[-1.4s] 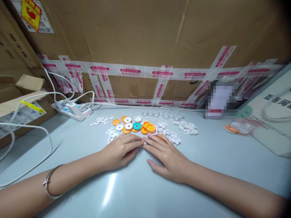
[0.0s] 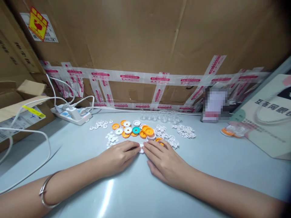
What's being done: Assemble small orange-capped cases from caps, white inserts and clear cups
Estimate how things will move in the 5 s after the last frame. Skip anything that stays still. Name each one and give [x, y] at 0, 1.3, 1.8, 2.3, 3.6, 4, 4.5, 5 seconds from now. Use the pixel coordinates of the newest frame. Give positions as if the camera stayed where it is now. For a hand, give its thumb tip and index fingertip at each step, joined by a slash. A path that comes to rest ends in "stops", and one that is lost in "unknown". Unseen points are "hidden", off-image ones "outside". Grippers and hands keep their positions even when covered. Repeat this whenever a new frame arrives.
white round base cap: [142, 148] [142, 148] [142, 148] [142, 148] [141, 166] stops

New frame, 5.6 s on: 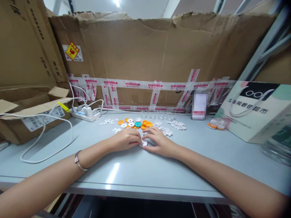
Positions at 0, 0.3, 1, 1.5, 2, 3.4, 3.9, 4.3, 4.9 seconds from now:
small white round plug: hidden hidden hidden [118, 134] [144, 130] [143, 143] hidden hidden hidden
left hand: [140, 142]/[143, 146] [138, 144]/[143, 147] [120, 124]/[121, 125] [117, 135]/[119, 134] [141, 130]/[141, 131] [144, 149]/[145, 141] stops
right hand: [144, 148]/[142, 142] [144, 149]/[142, 142] [144, 149]/[142, 141] [144, 147]/[142, 137] [147, 134]/[144, 132] [147, 144]/[145, 147] [147, 145]/[145, 148] [159, 127]/[159, 129] [154, 130]/[152, 127]

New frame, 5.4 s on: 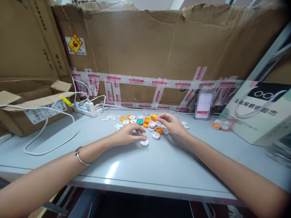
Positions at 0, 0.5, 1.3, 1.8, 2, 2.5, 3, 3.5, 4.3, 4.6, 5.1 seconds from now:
orange round cap: [154, 117] [146, 128] [143, 131] [144, 133] [144, 134] [144, 137] [144, 139] stops
left hand: [146, 138]/[146, 134] [144, 126]/[144, 128] [144, 133]/[141, 133] [142, 136]/[142, 135] [142, 138]/[142, 136] [141, 137]/[142, 138] [139, 136]/[143, 141] [139, 137]/[143, 143] [142, 142]/[146, 145] [143, 143]/[145, 145] [141, 141]/[144, 145]
right hand: [156, 119]/[156, 121] [150, 128]/[149, 128] [148, 140]/[150, 128] [145, 146]/[150, 134] [145, 144]/[150, 134] [145, 145]/[150, 133] [145, 145]/[149, 132] [145, 145]/[148, 132] [145, 146]/[147, 132] [145, 145]/[147, 133] [145, 145]/[148, 135]

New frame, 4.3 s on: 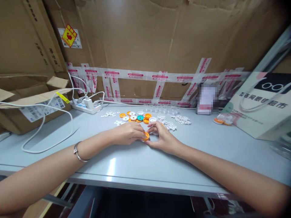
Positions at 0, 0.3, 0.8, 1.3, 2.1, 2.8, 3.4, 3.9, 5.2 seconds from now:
white round base cap: hidden hidden hidden hidden hidden [146, 129] [148, 130] hidden [151, 124]
orange round cap: [145, 137] [146, 137] [145, 136] [145, 136] [145, 134] [146, 125] [148, 126] [147, 125] [146, 123]
left hand: [143, 138]/[147, 141] [143, 139]/[146, 142] [141, 137]/[145, 141] [142, 137]/[145, 141] [143, 139]/[146, 138] [145, 130]/[147, 126] [148, 131]/[151, 126] [147, 130]/[148, 127] [147, 127]/[147, 120]
right hand: [146, 142]/[148, 128] [146, 142]/[148, 129] [146, 142]/[149, 131] [146, 141]/[148, 132] [146, 139]/[150, 130] [148, 133]/[144, 126] [153, 130]/[150, 123] [150, 127]/[146, 124] [154, 123]/[151, 123]

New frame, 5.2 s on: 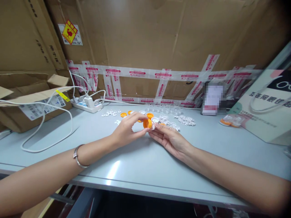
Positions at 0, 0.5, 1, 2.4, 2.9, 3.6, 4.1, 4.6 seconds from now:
white round base cap: [153, 125] [153, 126] [152, 129] hidden hidden hidden hidden [147, 139]
orange round cap: [148, 124] [149, 125] [148, 127] [146, 131] [143, 133] [145, 135] stops
white lattice insert: hidden hidden hidden hidden hidden [185, 121] [170, 111] [157, 113]
left hand: [148, 129]/[149, 121] [149, 131]/[151, 123] [148, 132]/[151, 129] [147, 137]/[150, 131] [144, 139]/[147, 129] [145, 140]/[149, 129] [149, 128]/[151, 114] [157, 123]/[159, 107]
right hand: [156, 124]/[153, 124] [155, 124]/[152, 124] [154, 125]/[150, 125] [151, 130]/[149, 130] [187, 99]/[187, 100] [183, 123]/[186, 122] [172, 111]/[172, 113] [157, 108]/[156, 115]

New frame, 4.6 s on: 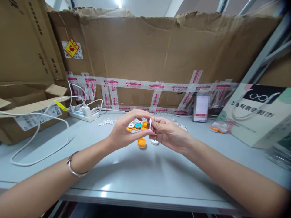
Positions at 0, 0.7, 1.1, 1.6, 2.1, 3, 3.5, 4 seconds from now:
white lattice insert: [150, 124] [145, 125] [145, 125] [151, 140] [150, 132] [148, 131] stops
white basket clip: hidden hidden [170, 131] [158, 132] [153, 132] [150, 131] [152, 127] [151, 129]
left hand: [151, 132]/[151, 118] [144, 132]/[145, 121] [145, 133]/[146, 122] [151, 145]/[156, 136] [149, 139]/[154, 128] [150, 138]/[154, 129] [149, 135]/[151, 125] [150, 136]/[151, 126]
right hand: [149, 119]/[150, 125] [170, 135]/[171, 133] [171, 133]/[172, 134] [158, 132]/[161, 132] [153, 127]/[150, 126] [152, 128]/[149, 127] [153, 125]/[150, 125] [153, 127]/[149, 129]

